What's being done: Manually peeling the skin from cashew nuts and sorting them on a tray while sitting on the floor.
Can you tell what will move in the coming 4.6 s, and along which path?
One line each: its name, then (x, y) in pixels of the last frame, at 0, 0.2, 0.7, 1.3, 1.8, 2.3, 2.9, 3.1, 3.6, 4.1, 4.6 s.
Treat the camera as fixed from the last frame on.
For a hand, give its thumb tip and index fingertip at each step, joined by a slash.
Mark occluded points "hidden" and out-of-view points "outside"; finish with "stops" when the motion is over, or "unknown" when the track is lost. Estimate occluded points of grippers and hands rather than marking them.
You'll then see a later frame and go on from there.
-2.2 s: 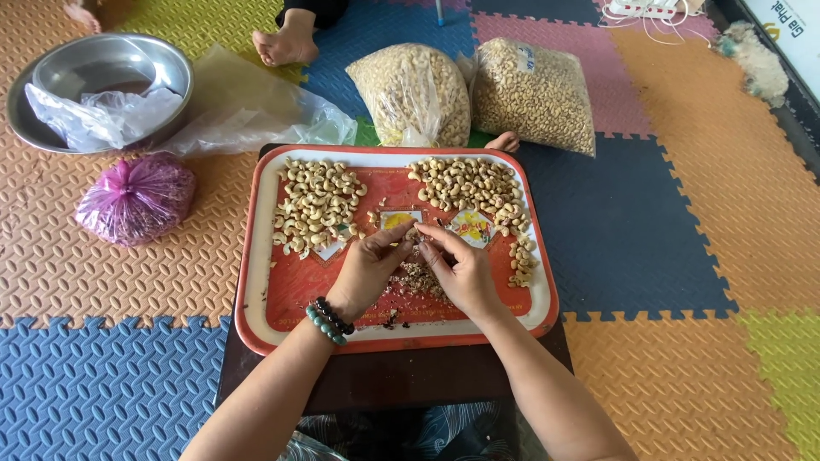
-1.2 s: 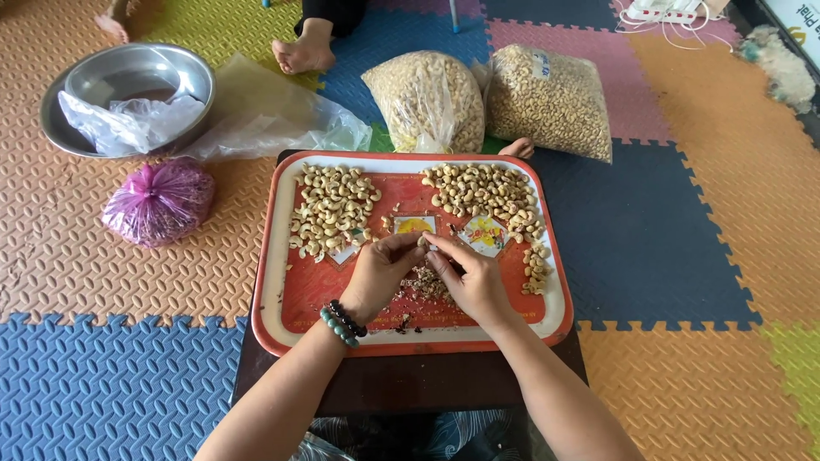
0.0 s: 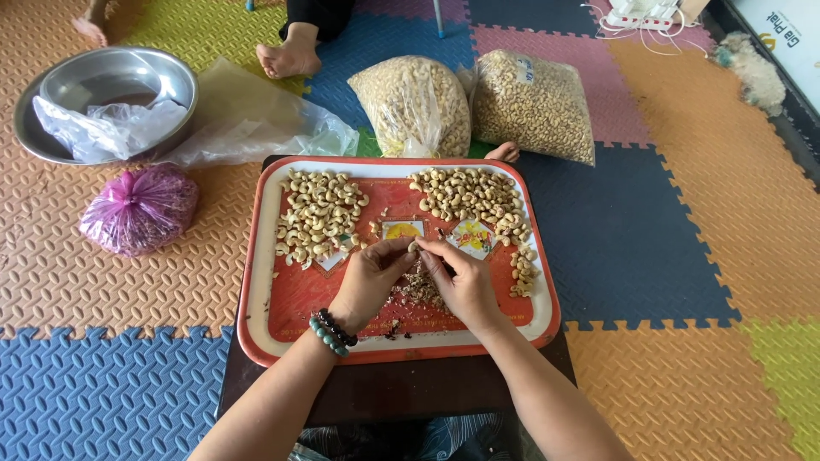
left hand: (409, 257)/(410, 244) (408, 255)/(412, 245) (397, 241)/(404, 236) (404, 254)/(403, 230) (408, 256)/(406, 229) (410, 256)/(409, 231) (409, 258)/(412, 239) (407, 258)/(412, 241) (414, 261)/(412, 236) (416, 268)/(414, 244) (413, 261)/(413, 251)

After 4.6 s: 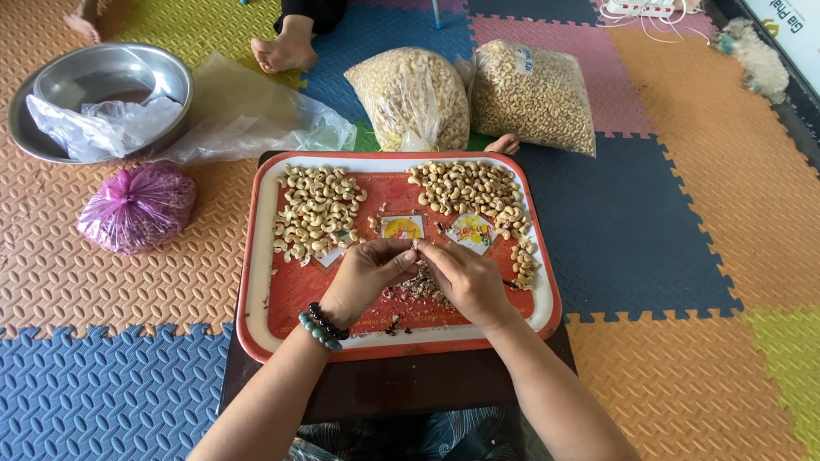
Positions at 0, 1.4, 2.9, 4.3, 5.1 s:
small dark-handled peeling knife: (455, 264) (444, 261) (446, 261) (456, 255) (548, 243)
left hand: (412, 256)/(413, 245) (404, 249)/(405, 229) (406, 256)/(407, 234) (396, 243)/(408, 241) (378, 247)/(402, 225)
right hand: (428, 256)/(415, 239) (421, 253)/(416, 236) (421, 255)/(416, 231) (433, 244)/(425, 234) (508, 230)/(514, 191)

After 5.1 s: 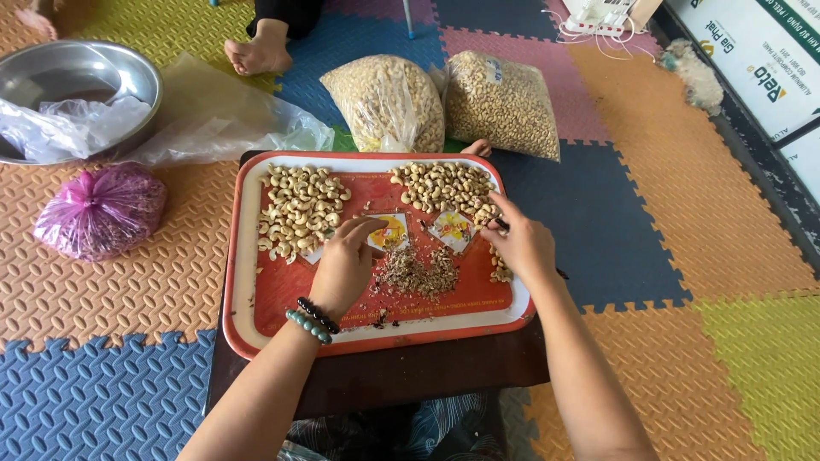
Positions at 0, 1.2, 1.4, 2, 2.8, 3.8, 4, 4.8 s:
cashew nut: (483, 218) (384, 242) (385, 247) (386, 249) (387, 241) (395, 242) stops
small dark-handled peeling knife: (523, 239) (427, 257) (425, 262) (425, 265) (424, 260) (437, 261) (430, 254) (428, 259)
left hand: (363, 244)/(385, 223) (375, 236)/(381, 237) (378, 237)/(381, 236) (383, 241)/(383, 237) (379, 237)/(382, 230) (392, 251)/(393, 239) (391, 245)/(394, 230) (390, 249)/(389, 233)
right hand: (485, 227)/(491, 191) (406, 250)/(395, 235) (406, 254)/(393, 243) (403, 257)/(393, 251) (401, 247)/(392, 233) (409, 250)/(395, 235) (407, 243)/(400, 229) (402, 250)/(397, 231)

